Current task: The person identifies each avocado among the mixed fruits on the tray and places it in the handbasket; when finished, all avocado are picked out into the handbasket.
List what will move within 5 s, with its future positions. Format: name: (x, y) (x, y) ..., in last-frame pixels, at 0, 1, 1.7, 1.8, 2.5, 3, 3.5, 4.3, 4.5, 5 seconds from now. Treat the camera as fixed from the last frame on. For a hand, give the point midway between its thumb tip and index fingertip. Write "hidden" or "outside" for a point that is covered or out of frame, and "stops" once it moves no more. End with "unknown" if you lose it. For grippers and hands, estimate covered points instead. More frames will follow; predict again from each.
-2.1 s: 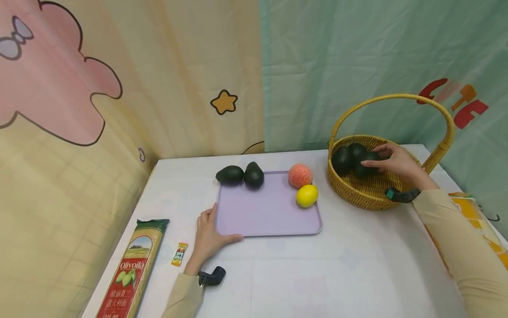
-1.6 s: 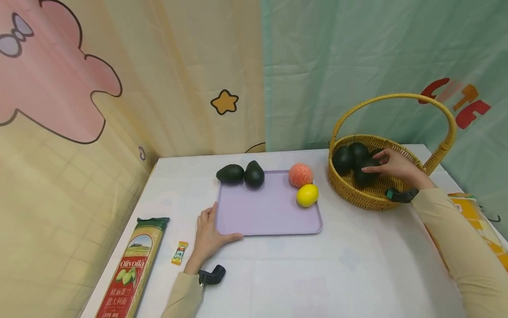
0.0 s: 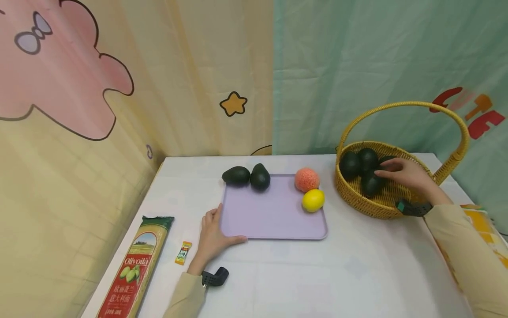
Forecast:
dark green avocado: (260, 178) (260, 178) (260, 178) (260, 178) (259, 178) (263, 185) (269, 196) (308, 172) (333, 164) (391, 151)
right hand: (379, 169) (298, 163) (256, 168) (255, 167) (252, 175) (256, 184) (262, 195) (307, 168) (332, 159) (389, 145)

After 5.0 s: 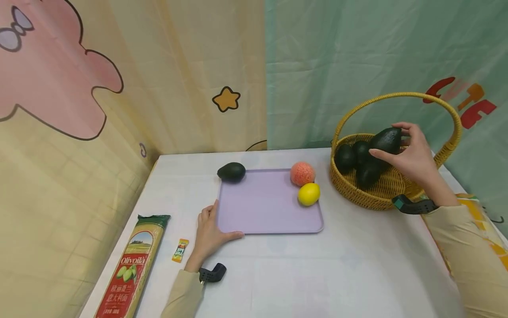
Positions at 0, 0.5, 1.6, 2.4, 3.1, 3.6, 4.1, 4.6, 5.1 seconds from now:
dark green avocado: (386, 144) (399, 153) (396, 165) (396, 173) stops
right hand: (384, 138) (397, 150) (394, 162) (395, 165) (397, 163) (376, 151) (341, 148) (282, 160) (246, 163)

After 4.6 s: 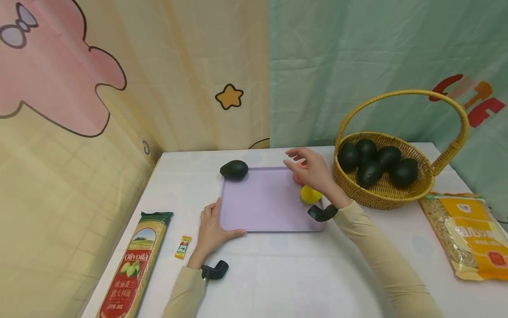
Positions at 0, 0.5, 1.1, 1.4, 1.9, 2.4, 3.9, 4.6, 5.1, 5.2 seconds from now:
dark green avocado: (234, 170) (234, 170) (234, 170) (233, 169) (235, 173) (240, 180) (300, 151) (377, 145) (389, 158) (390, 163)
right hand: (285, 158) (249, 161) (232, 162) (228, 165) (229, 173) (234, 179) (303, 141) (378, 134) (390, 149) (391, 153)

